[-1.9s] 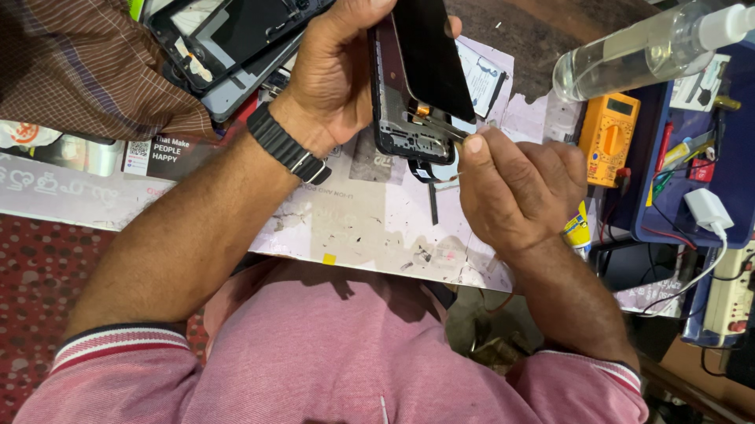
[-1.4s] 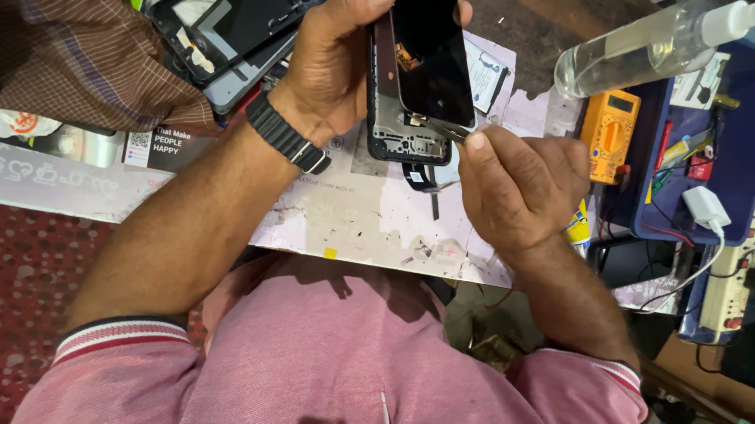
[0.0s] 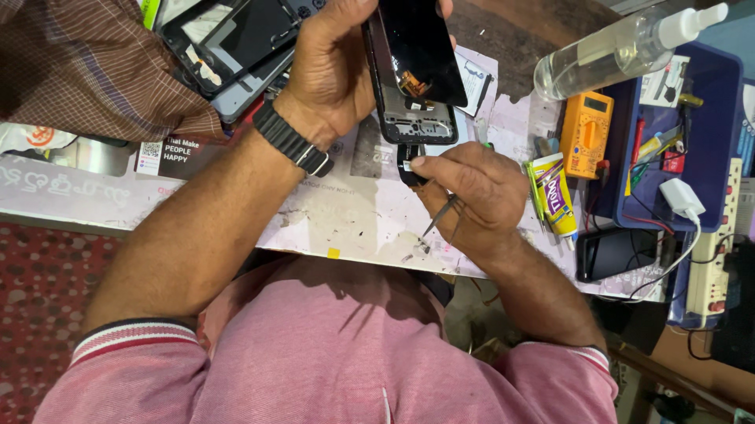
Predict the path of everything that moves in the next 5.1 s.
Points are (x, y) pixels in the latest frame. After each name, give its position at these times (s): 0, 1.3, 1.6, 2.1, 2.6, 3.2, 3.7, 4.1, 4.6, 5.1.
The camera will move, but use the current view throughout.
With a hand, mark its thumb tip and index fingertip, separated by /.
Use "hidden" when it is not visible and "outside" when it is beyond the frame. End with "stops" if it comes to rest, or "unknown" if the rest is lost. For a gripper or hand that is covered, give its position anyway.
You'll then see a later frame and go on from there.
opened black smartphone with loose display: (413, 59) (427, 77) (438, 83) (443, 83) (430, 76) (422, 72) (419, 73) (416, 73) (415, 72) (421, 74)
metal tweezers: (441, 213) hidden (465, 53) (486, 64) (483, 112) (480, 159) (472, 140) (467, 139) (462, 139) (461, 141)
left hand: outside/(417, 0) (397, 9)/(431, 12) (407, 20)/(419, 13) (403, 25)/(420, 28) (393, 14)/(417, 19) (378, 11)/(420, 18) (375, 10)/(421, 20) (377, 9)/(420, 19) stops
right hand: (416, 170)/(421, 163) (452, 102)/(483, 61) (427, 95)/(460, 37) (438, 99)/(467, 65) (492, 70)/(500, 48) (492, 180)/(494, 166) (494, 150)/(504, 138) (492, 145)/(497, 140) (486, 143)/(491, 140) (482, 142)/(483, 145)

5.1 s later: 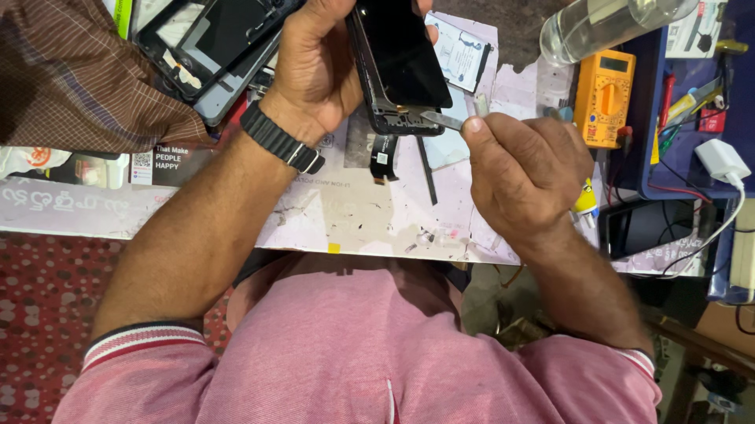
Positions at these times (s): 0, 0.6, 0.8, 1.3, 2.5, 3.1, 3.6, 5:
opened black smartphone with loose display: (399, 53) (396, 48) (396, 45) (395, 37) (397, 36) (393, 42) (394, 44) (388, 34)
metal tweezers: (446, 121) (442, 111) (440, 110) (440, 99) (434, 102) (431, 105) (430, 105) (437, 99)
right hand: (470, 121)/(468, 124) (470, 117)/(467, 114) (469, 114)/(465, 112) stops

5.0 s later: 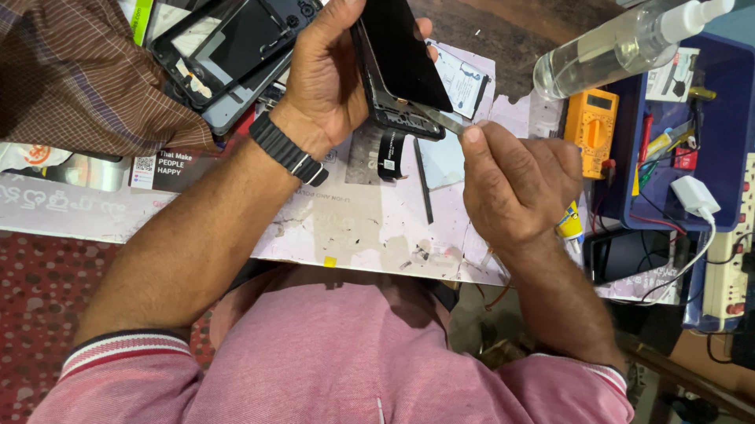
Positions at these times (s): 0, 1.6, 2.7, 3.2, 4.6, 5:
opened black smartphone with loose display: (399, 57) (418, 91) (457, 48) (454, 59) (454, 76) (459, 124)
metal tweezers: (444, 119) (454, 143) hidden hidden (469, 184) (469, 184)
left hand: outside/(403, 4) (371, 30)/(391, 39) (453, 93)/outside (448, 114)/outside (443, 141)/outside (430, 168)/(486, 51)
right hand: (469, 130)/(467, 130) (462, 161)/(462, 144) (454, 148)/(488, 86) (446, 165)/(479, 103) (444, 180)/(478, 118) (492, 85)/(521, 20)

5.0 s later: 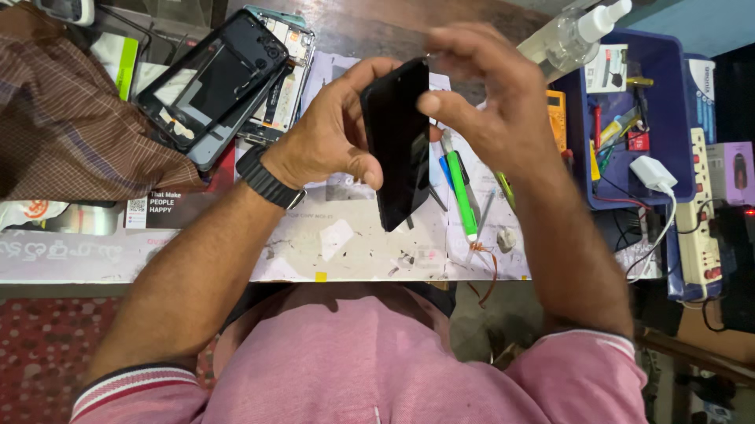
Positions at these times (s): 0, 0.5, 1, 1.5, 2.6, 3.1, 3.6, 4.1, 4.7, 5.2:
opened black smartphone with loose display: (399, 141) (388, 134) (428, 116) (412, 124) (408, 118) (411, 120) (410, 121) (412, 114) (368, 43) (400, 102)
left hand: (374, 185)/(413, 74) (368, 109)/(371, 100) (360, 81)/(372, 90) (363, 83)/(368, 90) (385, 108)/(363, 116) (391, 125)/(392, 105) (393, 126)/(383, 120) (393, 95)/(369, 72) (373, 60)/(369, 45) (372, 80)/(387, 63)
right hand: (420, 103)/(435, 44) (400, 162)/(415, 100) (471, 136)/(412, 103) (471, 131)/(407, 117) (423, 146)/(417, 120) (423, 135)/(410, 110) (416, 135)/(411, 109) (416, 121)/(408, 90) (371, 90)/(382, 42) (427, 77)/(445, 13)

